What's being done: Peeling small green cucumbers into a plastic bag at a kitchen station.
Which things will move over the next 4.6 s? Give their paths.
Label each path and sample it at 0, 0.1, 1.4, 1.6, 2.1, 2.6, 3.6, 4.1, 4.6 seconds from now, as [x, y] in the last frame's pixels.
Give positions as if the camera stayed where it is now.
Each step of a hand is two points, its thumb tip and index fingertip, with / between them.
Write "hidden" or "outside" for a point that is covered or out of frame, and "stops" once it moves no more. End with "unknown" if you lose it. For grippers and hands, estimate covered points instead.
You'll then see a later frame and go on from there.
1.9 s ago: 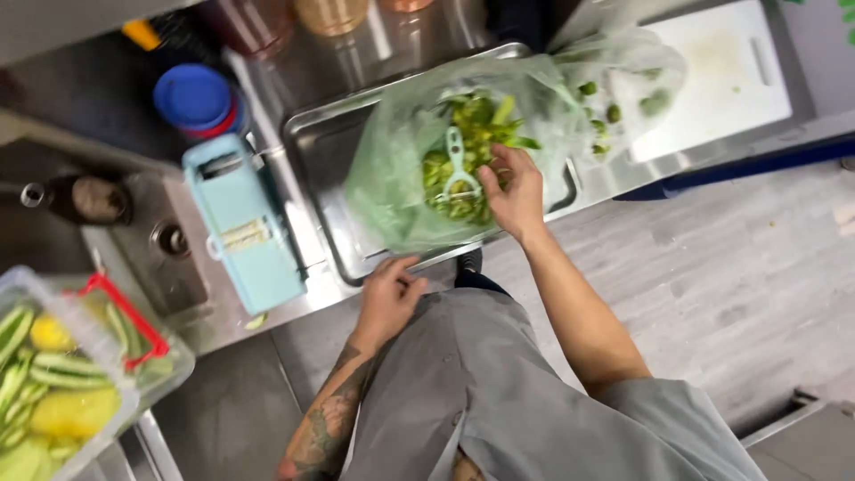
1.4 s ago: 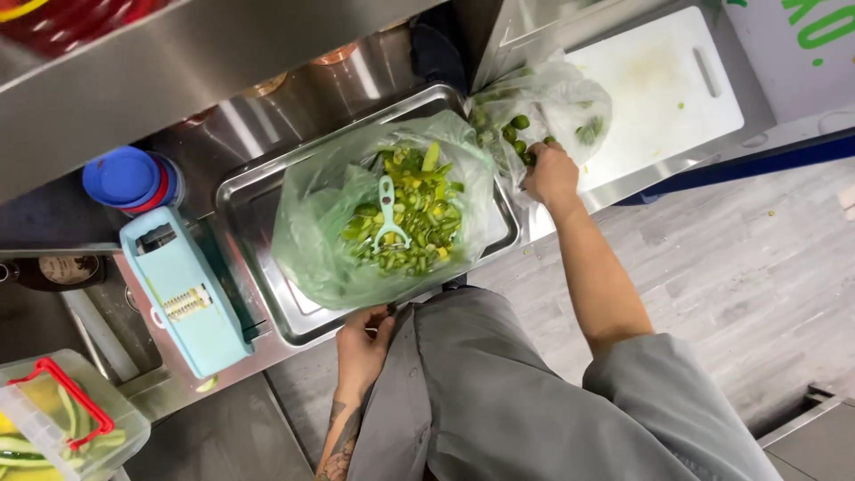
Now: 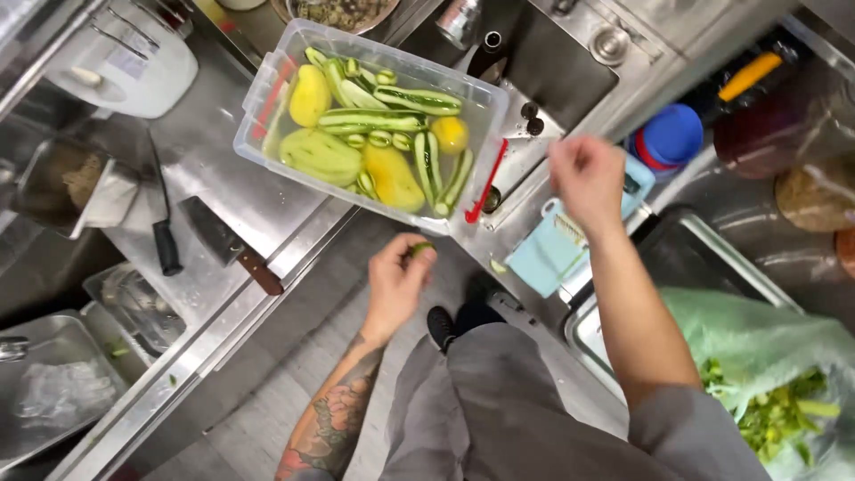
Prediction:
mint green vegetable peeler: [603, 314] [603, 314] [603, 314] [603, 314] [603, 314] [603, 314] [603, 314] [603, 314] [701, 321]
small green cucumber: [421, 249] [393, 217] [338, 174] [335, 169] hidden hidden [459, 242] [700, 380] [716, 359]
metal faucet handle: hidden outside outside outside outside [426, 39] hidden hidden hidden
left hand: [431, 251]/[430, 252] [401, 218]/[407, 222] [323, 172]/[338, 165] [330, 174]/[331, 153] [306, 180]/[319, 182] [331, 189]/[329, 176] [467, 247]/[456, 216] [700, 387]/[712, 366] [724, 374]/[720, 353]
right hand: [553, 148]/[556, 161] [570, 56]/[566, 69] [409, 51]/[410, 46] [375, 112]/[374, 101] [375, 93]/[372, 93] [479, 13]/[466, 11] [756, 386]/[721, 370] [845, 447]/[835, 447] [711, 337]/[726, 332]

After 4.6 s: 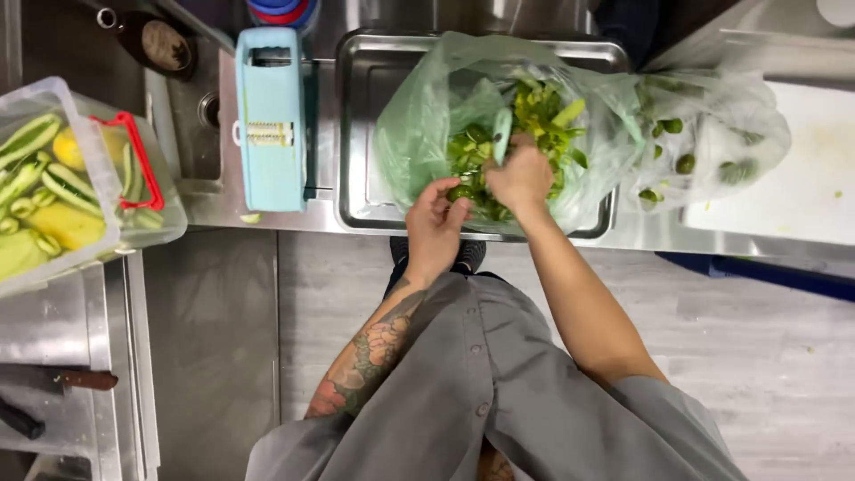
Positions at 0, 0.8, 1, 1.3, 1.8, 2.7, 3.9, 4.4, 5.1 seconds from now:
mint green vegetable peeler: [501, 140] [552, 134] [549, 132] [540, 127] [540, 128] [561, 136] [506, 137] [507, 146] [507, 146]
small green cucumber: [456, 192] [489, 179] [495, 183] [494, 184] [490, 183] [481, 169] hidden hidden hidden
left hand: [469, 204]/[462, 183] [496, 183]/[488, 172] [500, 190]/[492, 179] [506, 192]/[498, 178] [496, 191]/[490, 177] [479, 170]/[476, 160] outside [442, 194]/[437, 180] [395, 252]/[390, 245]
right hand: [491, 159]/[511, 142] [543, 138]/[528, 154] [539, 135]/[524, 154] [537, 124]/[525, 140] [541, 126]/[525, 135] [543, 142]/[536, 141] [515, 168]/[533, 150] [525, 178]/[514, 150] [524, 167]/[532, 155]

